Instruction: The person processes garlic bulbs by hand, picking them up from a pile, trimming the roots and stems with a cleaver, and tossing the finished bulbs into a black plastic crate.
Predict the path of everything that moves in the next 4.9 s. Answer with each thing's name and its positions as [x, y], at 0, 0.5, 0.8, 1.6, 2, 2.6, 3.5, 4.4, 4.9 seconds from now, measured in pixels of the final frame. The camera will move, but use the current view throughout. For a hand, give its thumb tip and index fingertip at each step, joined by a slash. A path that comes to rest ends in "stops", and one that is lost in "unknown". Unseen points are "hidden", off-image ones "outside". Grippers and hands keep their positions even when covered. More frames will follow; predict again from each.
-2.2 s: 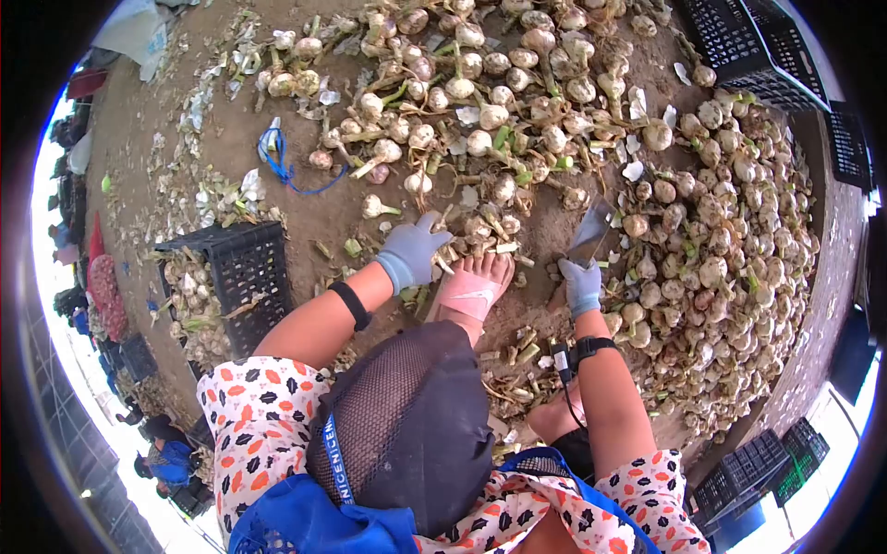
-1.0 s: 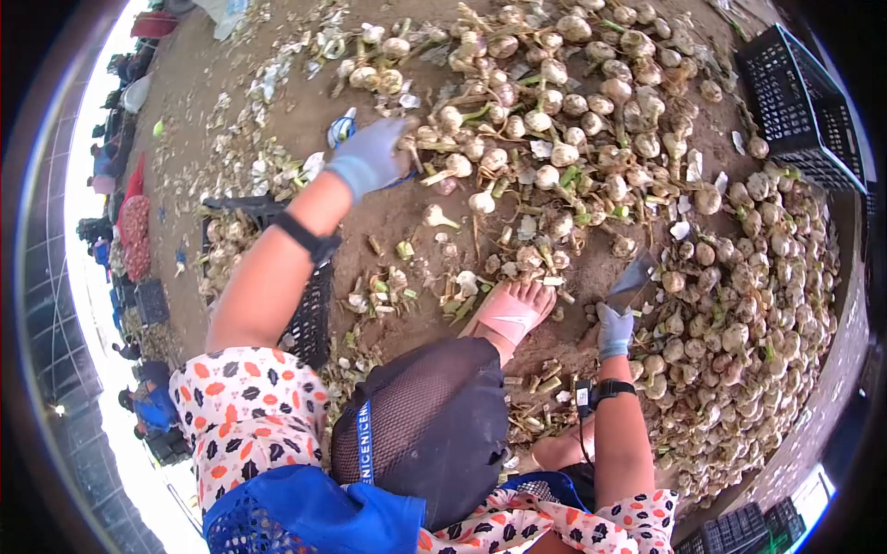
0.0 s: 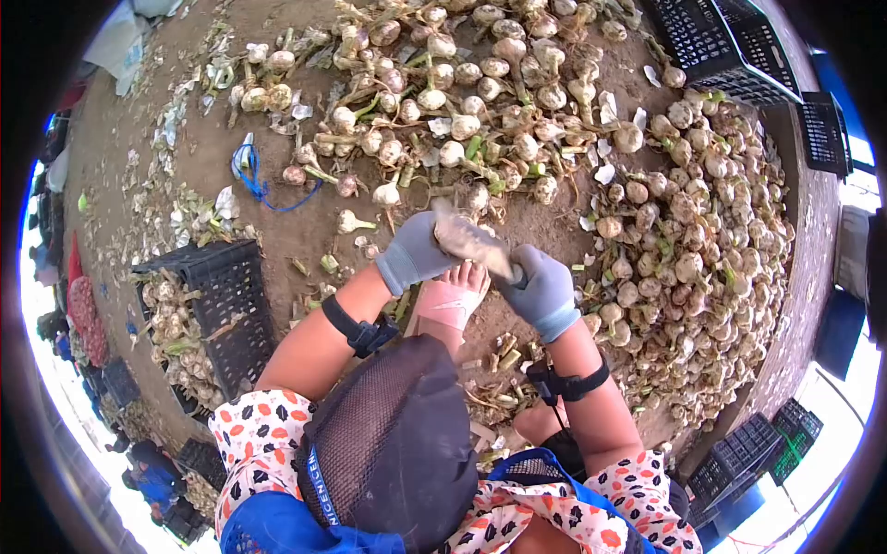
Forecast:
cleaver: [474, 244] [502, 228] [474, 280] [537, 243] [507, 234] [510, 271] [464, 281] [492, 254] [526, 267]
garlic bulb: [449, 230] [463, 272] [458, 257] [458, 260] [467, 297] hidden hidden hidden hidden
garlic bulb: [452, 154] [452, 154] [452, 154] [452, 154] [452, 154] [456, 155] [464, 247] [473, 297] hidden
garlic bulb: [464, 126] [464, 126] [464, 126] [464, 126] [464, 126] [464, 126] [464, 126] [464, 126] [455, 142]
left hand: [469, 260]/[469, 238] [472, 303]/[486, 276] [479, 284]/[490, 263] [467, 294]/[477, 279] [459, 326]/[464, 320] [479, 161]/[440, 135] [465, 238]/[477, 242] [452, 318]/[463, 313] [471, 134]/[492, 105]
right hand: [495, 274]/[513, 261] [526, 262]/[535, 255] [506, 294]/[516, 285] [527, 278]/[535, 271] [506, 269]/[511, 267] [500, 317]/[505, 313] [501, 294]/[513, 286] [499, 293]/[504, 288] [510, 311]/[515, 305]

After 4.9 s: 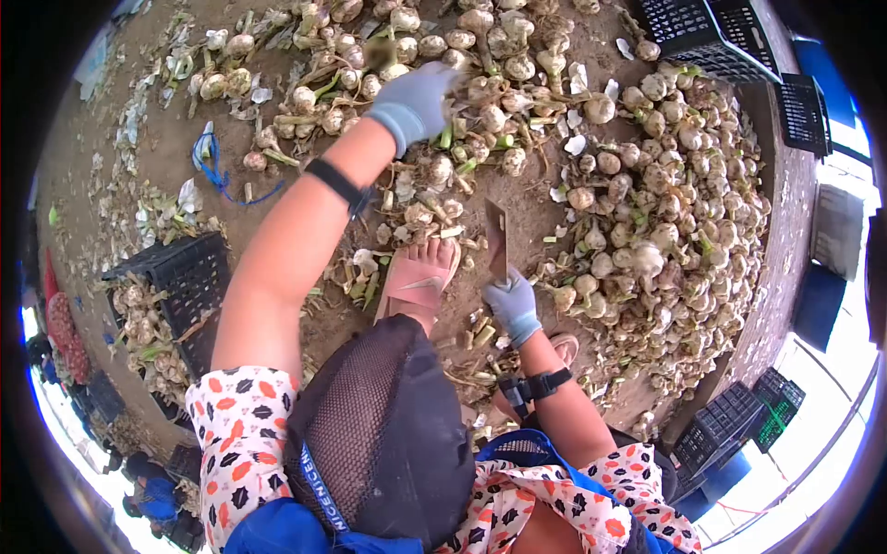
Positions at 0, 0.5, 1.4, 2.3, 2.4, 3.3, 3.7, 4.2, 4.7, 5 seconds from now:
cleaver: [496, 241] [502, 227] [478, 177] [519, 222] [507, 240] [498, 211] [435, 254] [531, 201] [521, 206] [525, 219]
garlic bulb: [418, 118] [409, 135] [428, 238] [368, 189] [495, 196] hidden hidden hidden hidden hidden
garlic bulb: hidden hidden hidden hidden hidden [451, 166] [462, 213] [445, 232] [440, 261] [487, 89]
left hand: [435, 107]/[458, 76] [427, 147]/[415, 129] [443, 264]/[454, 247] [382, 198]/[392, 170] [476, 211]/[505, 144] [468, 199]/[463, 163] [474, 242]/[478, 222] [436, 246]/[451, 239] [452, 273]/[475, 250] [447, 136]/[451, 76]
right hand: [482, 287]/[487, 280] [491, 274]/[493, 267] [516, 223]/[525, 217] [499, 266]/[501, 263] [492, 274]/[495, 269] [514, 245]/[526, 242] [496, 253]/[499, 243] [521, 253]/[526, 244] [506, 246]/[510, 236] [509, 265]/[512, 252]

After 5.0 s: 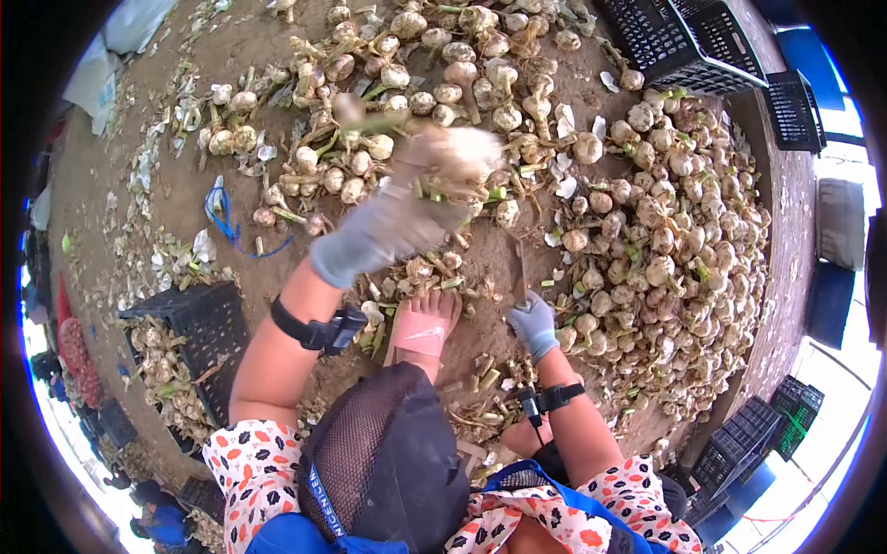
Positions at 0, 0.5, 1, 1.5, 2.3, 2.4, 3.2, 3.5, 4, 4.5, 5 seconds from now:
cleaver: [521, 266] [514, 284] [538, 217] [484, 281] [526, 260] [524, 263] [469, 265] [493, 272] [525, 255] [530, 255] [511, 253]
garlic bulb: hidden [461, 70] [492, 275] [459, 260] [457, 302] [450, 305] [406, 305] [351, 230] hidden hidden hidden
garlic bulb: hidden hidden hidden hidden hidden hidden hidden hidden hidden [326, 83] [424, 211]
left hand: [430, 204]/[430, 145] [460, 85]/[458, 54] [493, 298]/[515, 255] [471, 291]/[476, 280] [455, 318]/[479, 310] [437, 324]/[452, 319] [431, 326]/[413, 330] [375, 259]/[369, 235] [370, 86]/[368, 59] [338, 96]/[311, 75] [448, 240]/[438, 204]
right hand: [508, 310]/[510, 298] [511, 328]/[517, 314] [511, 262]/[507, 252] [515, 293]/[523, 286] [522, 297]/[530, 294] [516, 305]/[523, 303] [475, 308]/[479, 299] [487, 311]/[488, 304] [515, 290]/[517, 279] [519, 290]/[520, 280] [508, 282]/[513, 278]

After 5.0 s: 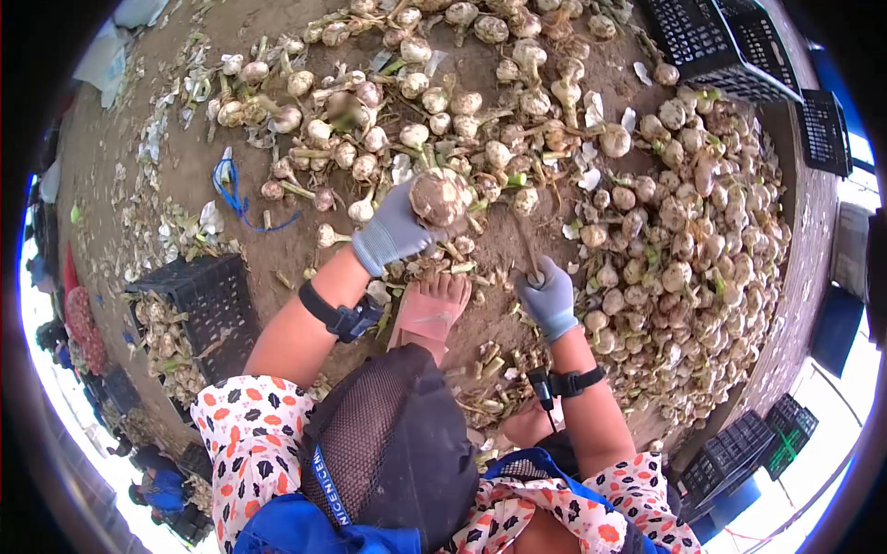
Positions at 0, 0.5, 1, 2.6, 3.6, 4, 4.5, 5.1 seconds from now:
cleaver: [527, 244] [452, 292] [539, 250] [410, 258] [509, 240] [501, 256] [514, 261] [483, 270]
garlic bulb: [438, 197] [463, 254] [453, 293] hidden hidden hidden hidden hidden
garlic bulb: hidden hidden hidden [401, 227] [440, 264] [431, 291] [411, 212] hidden
left hand: [462, 230]/[453, 189] [470, 294]/[485, 272] [456, 317]/[474, 296] [398, 228]/[413, 218] [427, 288]/[442, 265] [418, 307]/[431, 304] [426, 239]/[433, 193] [274, 125]/[248, 113]
right hand: [521, 274]/[527, 270] [522, 279]/[525, 274] [529, 283]/[536, 272] [449, 274]/[457, 261] [519, 277]/[530, 270] [499, 301]/[506, 299] [500, 299]/[502, 286] [485, 314]/[487, 306]

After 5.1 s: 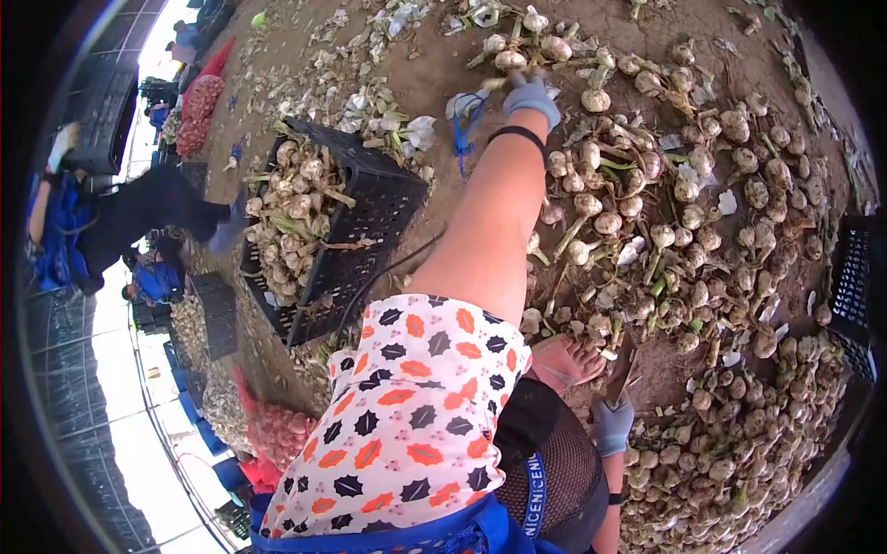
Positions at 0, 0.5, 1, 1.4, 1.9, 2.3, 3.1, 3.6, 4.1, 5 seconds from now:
cleaver: [621, 368] [628, 362] [667, 372] [647, 371] [613, 385] [658, 357] [662, 367] [671, 374] [664, 373] [656, 388]
garlic bulb: [534, 78] [593, 139] [648, 334] [638, 364] [635, 364] [627, 383] [622, 405] hidden hidden hidden
garlic bulb: hidden hidden hidden hidden hidden hidden hidden hidden [729, 122] [659, 353]
left hand: [553, 113]/[533, 79] [601, 164]/[574, 115] [645, 350]/[647, 329] [625, 383]/[628, 360] [639, 356]/[636, 373] [607, 410]/[626, 396] [597, 407]/[614, 422] [734, 210]/[750, 176] [721, 141]/[735, 118] [648, 384]/[661, 363]
right hand: [597, 402]/[601, 396] [603, 392]/[609, 382] [635, 391]/[641, 391] [623, 390]/[625, 394] [626, 415]/[636, 413] [654, 399]/[657, 401] [641, 391]/[647, 393] [646, 392]/[654, 387] [641, 396]/[652, 386] [658, 414]/[667, 416]

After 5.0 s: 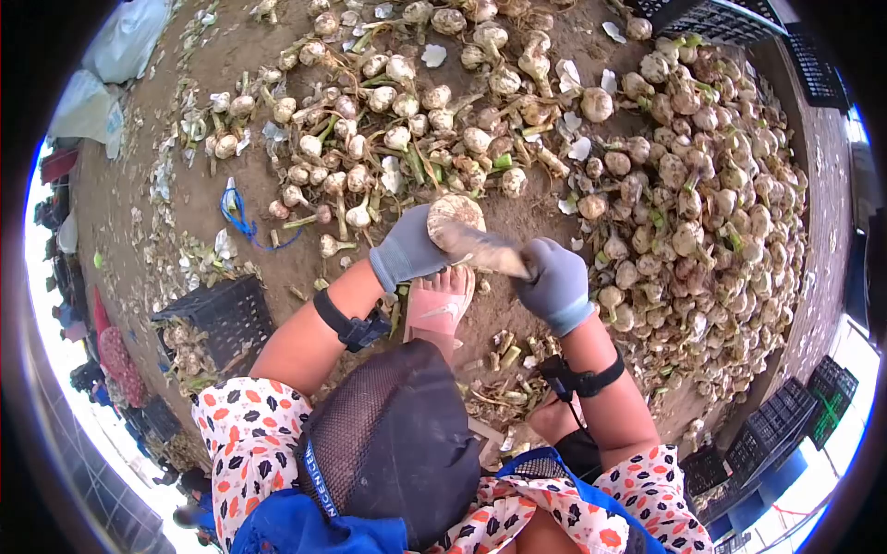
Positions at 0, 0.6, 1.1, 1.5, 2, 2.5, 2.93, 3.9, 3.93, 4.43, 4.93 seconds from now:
cleaver: [481, 249] [588, 212] [533, 246] [532, 239] [508, 282] [491, 272] [524, 264] [448, 302] [446, 302] [536, 253] [511, 250]
garlic bulb: [455, 222] [461, 282] [462, 291] [447, 315] hidden hidden hidden hidden hidden hidden hidden
garlic bulb: hidden hidden hidden hidden hidden [394, 67] [403, 138] [473, 263] [472, 264] [458, 280] [438, 235]
left hand: [472, 254]/[473, 225] [470, 313]/[488, 287] [473, 320]/[490, 273] [434, 332]/[467, 329] [370, 122]/[374, 94] [409, 91]/[406, 66] [416, 140]/[406, 115] [482, 277]/[490, 268] [479, 282]/[487, 270] [462, 306]/[480, 273] [447, 262]/[456, 235]
right hand: [513, 266]/[525, 259] [592, 245]/[598, 242] [540, 281]/[546, 276] [534, 276]/[542, 263] [503, 319]/[510, 313] [490, 312]/[501, 304] [517, 307]/[520, 293] [497, 310]/[505, 299] [500, 307]/[508, 296] [535, 288]/[545, 285] [517, 289]/[527, 287]

